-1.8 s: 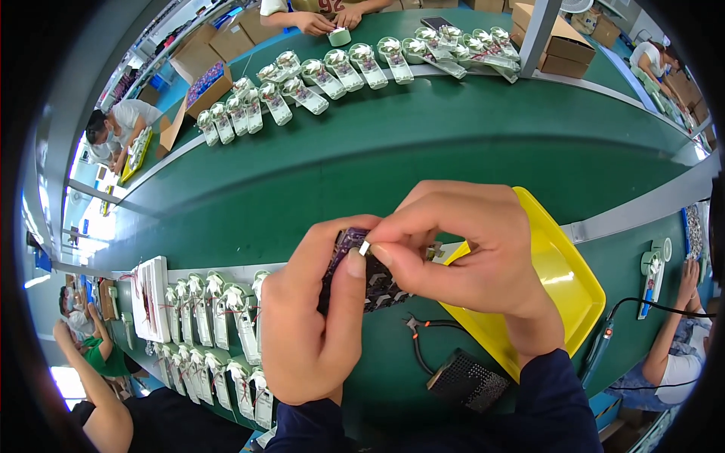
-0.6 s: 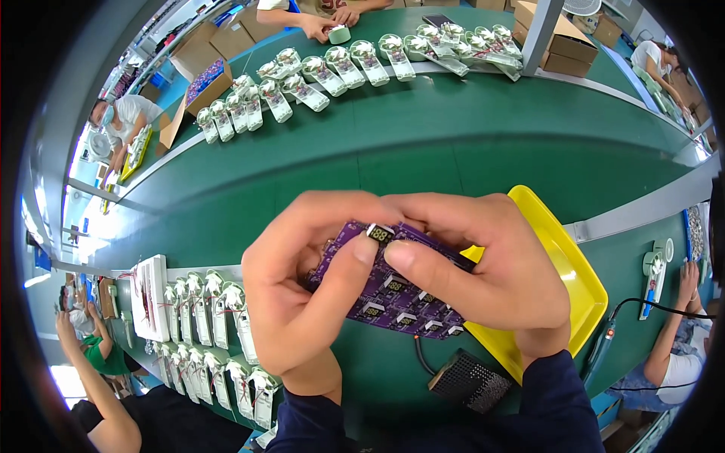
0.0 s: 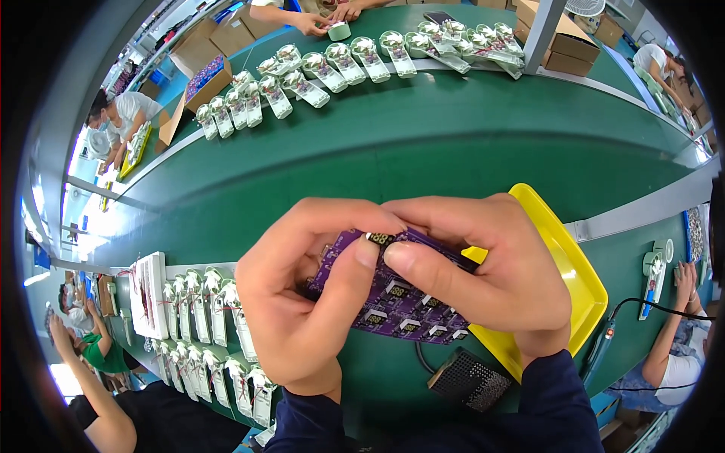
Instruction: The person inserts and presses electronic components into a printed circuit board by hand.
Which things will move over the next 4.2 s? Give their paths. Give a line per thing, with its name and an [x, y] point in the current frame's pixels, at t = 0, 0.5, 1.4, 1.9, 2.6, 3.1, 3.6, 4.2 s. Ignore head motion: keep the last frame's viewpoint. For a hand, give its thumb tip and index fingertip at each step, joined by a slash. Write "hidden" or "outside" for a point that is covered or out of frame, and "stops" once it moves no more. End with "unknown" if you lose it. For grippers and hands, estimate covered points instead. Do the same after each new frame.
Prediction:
purple circuit board panel: [393, 287] [394, 281] [426, 237] [428, 228] [429, 228] [427, 230] [419, 194] [405, 187]
left hand: [360, 247]/[379, 218] [369, 245]/[376, 212] [348, 272]/[342, 130] [347, 271]/[340, 144] [340, 264]/[338, 145] [339, 268]/[338, 148] [347, 233]/[340, 139] [383, 226]/[362, 145]
right hand: [398, 261]/[382, 224] [404, 250]/[384, 224] [462, 206]/[437, 177] [467, 201]/[445, 168] [468, 201]/[445, 168] [466, 193]/[440, 185] [516, 156]/[492, 129] [397, 241]/[398, 214]

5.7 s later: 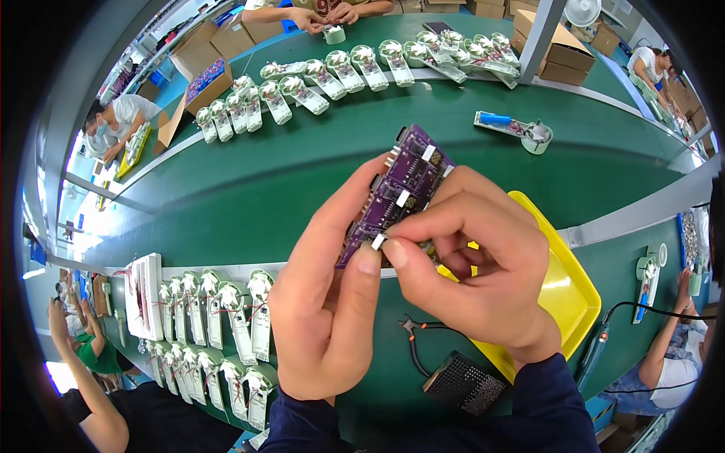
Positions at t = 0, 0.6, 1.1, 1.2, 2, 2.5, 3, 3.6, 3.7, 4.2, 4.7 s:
purple circuit board panel: [399, 202] [393, 200] [357, 170] [357, 180] [299, 285] [360, 401] [336, 414] [335, 410] [339, 406] [338, 295] [357, 211]
black and orange flush cutters: [425, 336] [425, 336] [425, 336] [425, 336] [425, 336] [426, 338] [427, 339] outside outside [430, 333] [425, 247]
left hand: [385, 247]/[364, 161] [374, 245]/[352, 161] [324, 201]/[321, 133] [318, 203]/[315, 147] [291, 337]/[262, 295] [337, 421]/[333, 377] [348, 421]/[330, 402] [353, 416]/[336, 399] [357, 413]/[340, 397] [364, 307]/[347, 277] [374, 218]/[365, 196]
right hand: [397, 252]/[398, 237] [400, 243]/[391, 227] [402, 180]/[401, 173] [433, 148]/[429, 145] [427, 186]/[411, 180] [355, 376]/[345, 361] [413, 320]/[415, 290] [450, 415]/[418, 401] [429, 423]/[407, 409] [427, 316]/[405, 283] [419, 253]/[407, 237]

